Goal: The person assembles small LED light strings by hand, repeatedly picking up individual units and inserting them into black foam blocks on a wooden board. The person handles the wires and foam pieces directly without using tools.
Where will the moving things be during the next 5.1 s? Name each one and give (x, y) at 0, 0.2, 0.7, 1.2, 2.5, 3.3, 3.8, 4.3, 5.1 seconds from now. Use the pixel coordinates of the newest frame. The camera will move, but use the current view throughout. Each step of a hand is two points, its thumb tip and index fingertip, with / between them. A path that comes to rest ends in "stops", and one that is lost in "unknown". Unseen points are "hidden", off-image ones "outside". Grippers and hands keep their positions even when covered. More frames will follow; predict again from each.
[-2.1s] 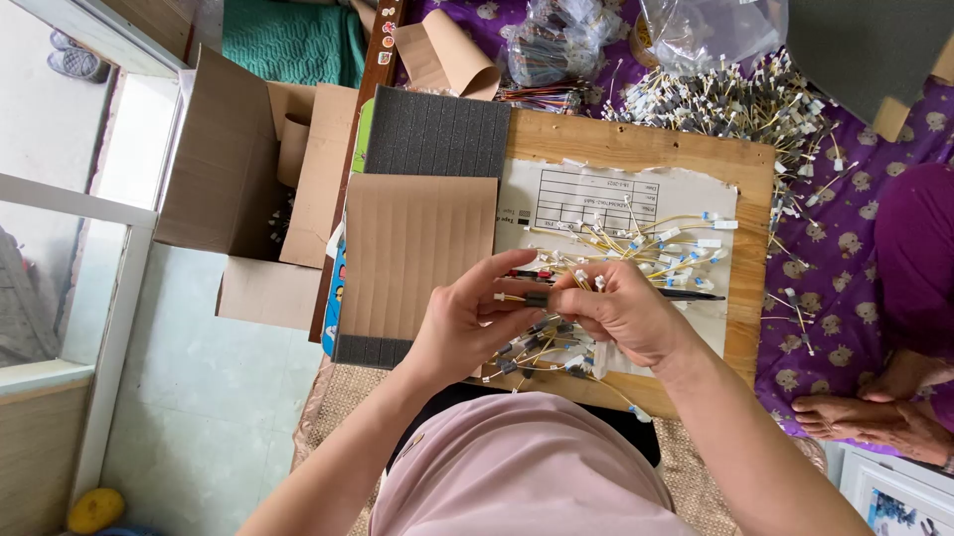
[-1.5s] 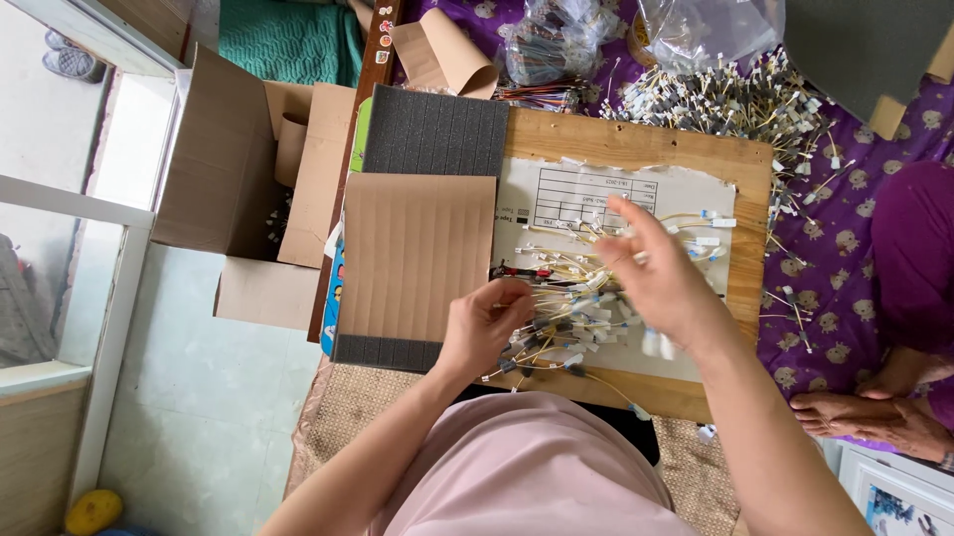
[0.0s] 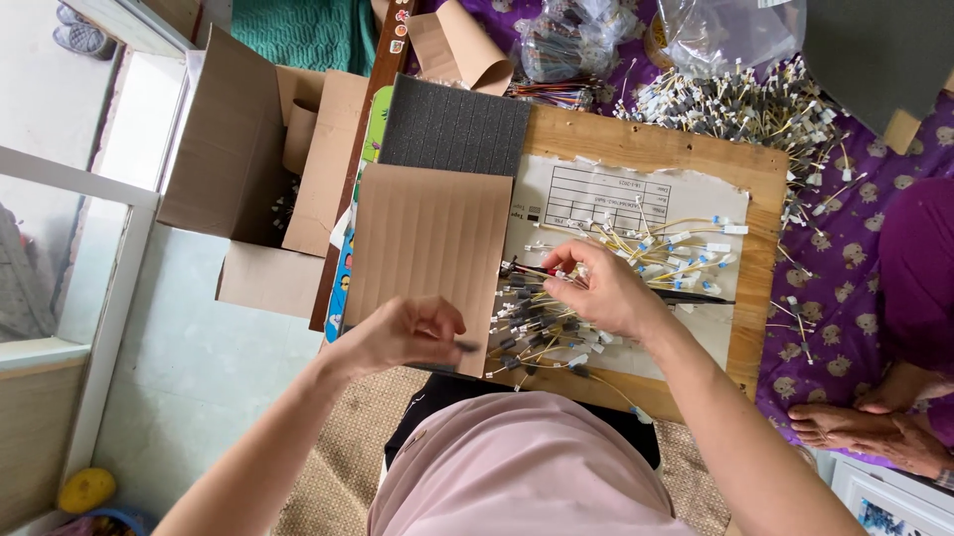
yellow wire with white connectors: (549, 274) (549, 272) (550, 270) (552, 271) (560, 285) (555, 297) (565, 296) (564, 304) hidden
small dark foam piece: (467, 345) (502, 303) (530, 281) (532, 280) (547, 285) (540, 289) (550, 295) hidden hidden
left hand: (459, 360)/(452, 345) (499, 305)/(485, 267) (524, 287)/(514, 290) (529, 288)/(518, 295) (551, 303)/(544, 268) (530, 277)/(529, 245) (556, 310)/(574, 262) (558, 311)/(562, 287) (508, 250)/(504, 247)
right hand: (549, 284)/(546, 268) (550, 277)/(545, 269) (548, 276)/(545, 269) (547, 275)/(547, 268) (569, 296)/(566, 293) (555, 303)/(559, 311) (560, 299)/(568, 307) (642, 234)/(614, 230) (537, 268)/(540, 268)

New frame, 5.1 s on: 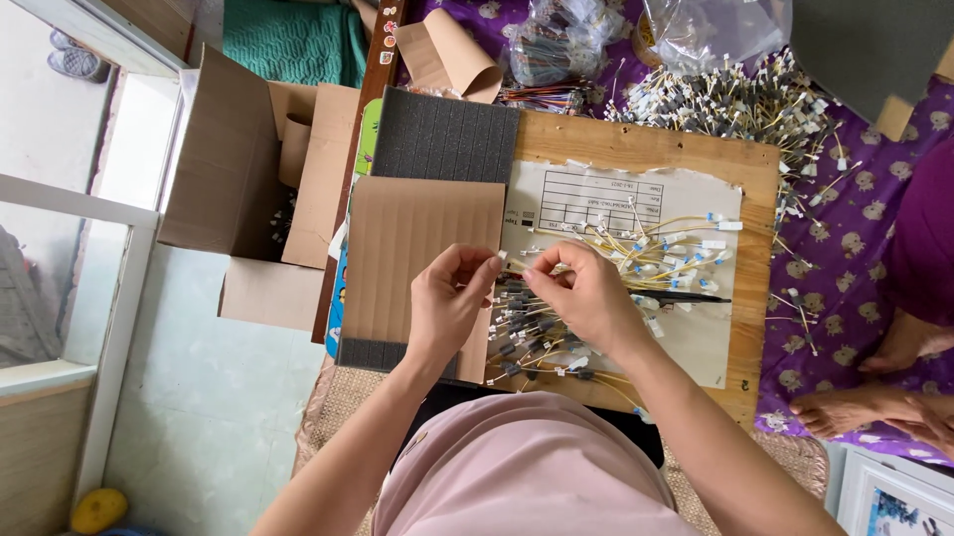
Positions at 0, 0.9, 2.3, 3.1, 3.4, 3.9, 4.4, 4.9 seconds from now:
yellow wire with white connectors: (534, 270) (541, 280) (546, 277) (553, 288) (554, 285) (548, 301) hidden hidden
left hand: (497, 262)/(494, 259) (450, 379)/(425, 396) (519, 292)/(534, 326) (498, 257)/(523, 244) (537, 312)/(532, 238) (536, 308)/(526, 285) (459, 353)/(465, 335) (436, 377)/(431, 372)
right hand: (527, 278)/(531, 277) (548, 284)/(546, 277) (545, 273)/(543, 272) (554, 294)/(550, 291) (556, 294)/(555, 296) (590, 256)/(572, 256) (533, 279)/(526, 263) (537, 286)/(528, 239)

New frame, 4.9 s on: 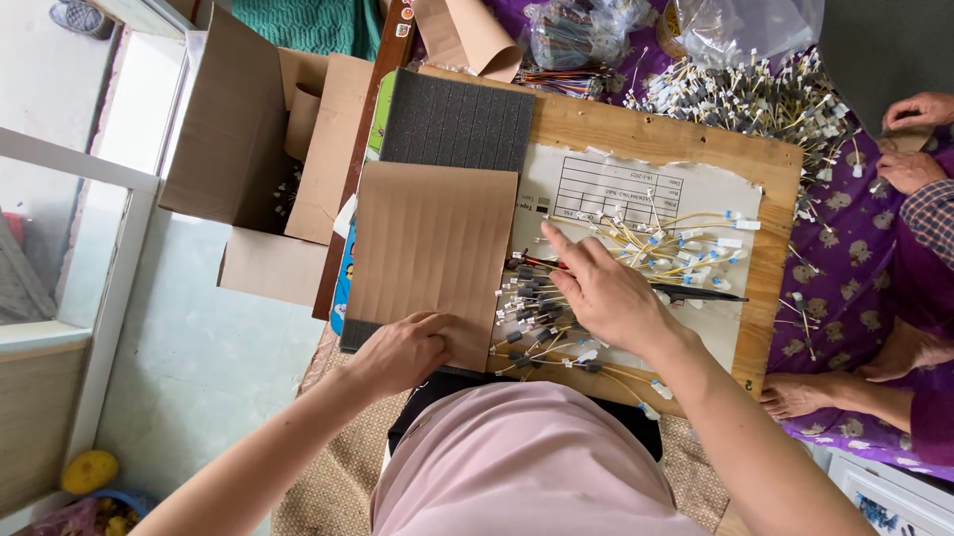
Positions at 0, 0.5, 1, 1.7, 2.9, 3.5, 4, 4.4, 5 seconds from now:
yellow wire with white connectors: (555, 268) (550, 268) (549, 268) (554, 262) (563, 290) (566, 287) (572, 296) hidden hidden
small dark foam piece: hidden hidden hidden (535, 280) (555, 287) (553, 284) hidden hidden hidden
left hand: (444, 356)/(438, 350) (447, 372)/(423, 368) (439, 372)/(434, 362) (526, 291)/(518, 276) (529, 258)/(552, 272) (519, 247)/(539, 221) (561, 324)/(555, 282) (554, 316)/(567, 291) (422, 295)/(432, 278)
right hand: (556, 268)/(549, 221) (561, 272)/(554, 218) (561, 275)/(551, 224) (569, 274)/(550, 244) (573, 291)/(568, 296) (572, 293)/(565, 306) (575, 324)/(566, 325) (669, 240)/(655, 240) (665, 263)/(663, 257)

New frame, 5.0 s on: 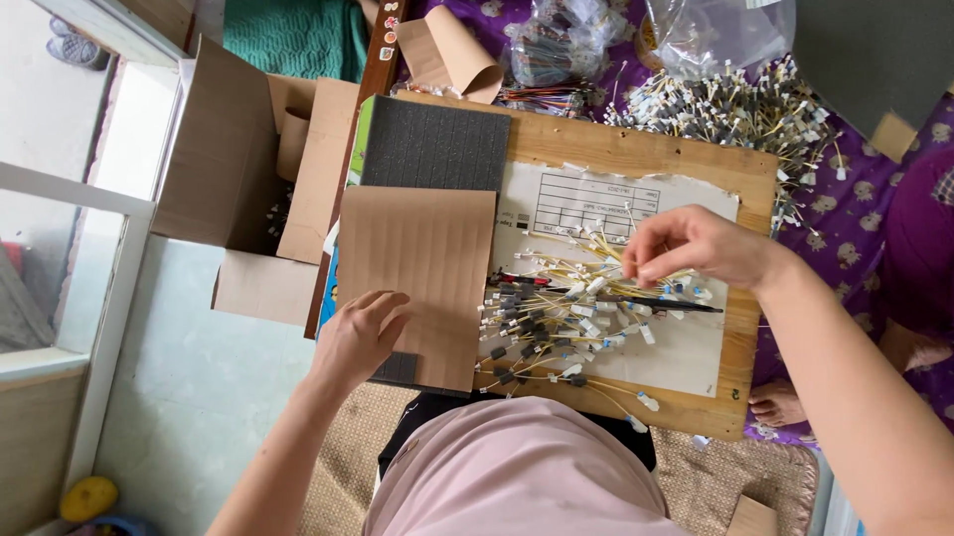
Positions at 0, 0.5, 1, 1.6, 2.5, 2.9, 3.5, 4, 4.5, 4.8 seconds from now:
yellow wire with white connectors: (626, 277) (531, 285) (517, 280) (526, 281) (535, 280) (535, 279) (532, 298) (535, 308) (537, 319) (541, 323)
small dark foam piece: hidden hidden hidden (508, 295) (519, 291) (527, 286) (527, 280) (523, 305) (525, 317) (531, 321)
left hand: (401, 318)/(411, 300) (414, 378)/(408, 376) (408, 369)/(403, 371) (498, 305)/(493, 296) (513, 297)/(507, 302) (523, 278)/(514, 293) (475, 265)/(523, 282) (525, 314)/(518, 289) (526, 350)/(525, 264) (535, 347)/(526, 263)
right hand: (635, 279)/(634, 273) (537, 281)/(525, 283) (516, 288)/(509, 277) (536, 291)/(524, 267) (542, 286)/(525, 278) (544, 286)/(526, 279) (538, 302)/(535, 306) (543, 318)/(531, 320) (538, 324)/(539, 332) (539, 326)/(539, 323)

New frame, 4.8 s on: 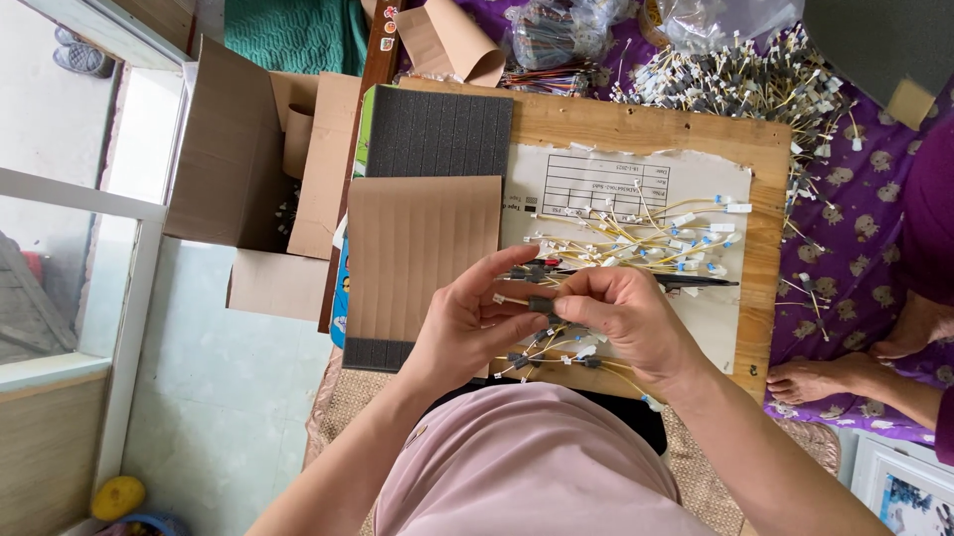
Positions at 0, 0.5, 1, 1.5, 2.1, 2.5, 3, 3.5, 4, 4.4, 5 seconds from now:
bunch of yellow wires: hidden (658, 231) (658, 231) (656, 231) (675, 210) (698, 182) (597, 273) (619, 272) (573, 255) (573, 265) (578, 269)
left hand: (547, 329)/(535, 246) (542, 313)/(549, 296) (519, 305)/(527, 293) (499, 316)/(507, 303) (495, 318)/(505, 306) (499, 301)/(507, 294) (592, 216)/(641, 200) (558, 268)/(559, 251) (501, 245)/(499, 235) (419, 316)/(427, 307) (414, 378)/(386, 390)
right hand: (550, 308)/(550, 306) (675, 210)/(661, 205) (660, 226)/(668, 234) (654, 241)/(649, 228) (650, 214)/(657, 231) (673, 184)/(651, 203) (563, 286)/(583, 326) (567, 269)/(574, 295) (531, 264)/(536, 256) (544, 270)/(547, 263) (554, 278)/(544, 260)

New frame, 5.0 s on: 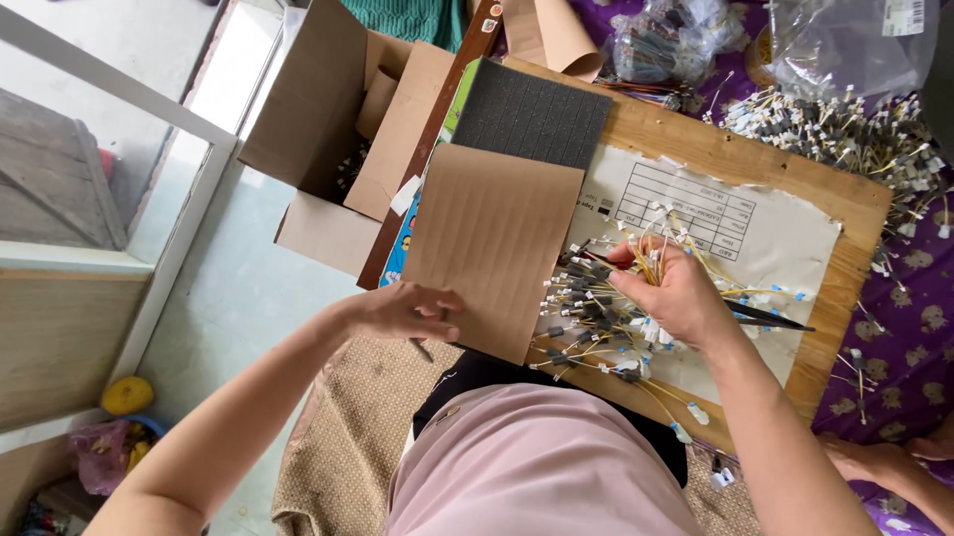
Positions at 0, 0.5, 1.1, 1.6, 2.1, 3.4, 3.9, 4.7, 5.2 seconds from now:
yellow wire with white connectors: hidden (608, 261) (614, 259) (618, 259) (628, 281) (600, 304) hidden hidden hidden
bunch of yellow wires: (651, 271) (647, 267) (648, 262) (657, 259) (679, 282) (711, 258) (645, 255) (662, 247) (638, 254)
small dark foam piece: (422, 350) (582, 276) (598, 269) (607, 263) (616, 285) hidden hidden hidden hidden
left hand: (461, 340)/(428, 346) (573, 283)/(565, 263) (590, 272)/(581, 278) (604, 276)/(600, 306) (613, 293)/(618, 261) (588, 305)/(594, 294) (454, 330)/(459, 318) (450, 335)/(452, 317) (461, 345)/(429, 350)
right hand: (620, 276)/(612, 257) (614, 272)/(609, 253) (617, 270)/(611, 249) (627, 253)/(626, 254) (631, 280)/(636, 280) (698, 249)/(688, 245) (604, 259)/(605, 255) (615, 241)/(609, 245) (614, 262)/(611, 258)

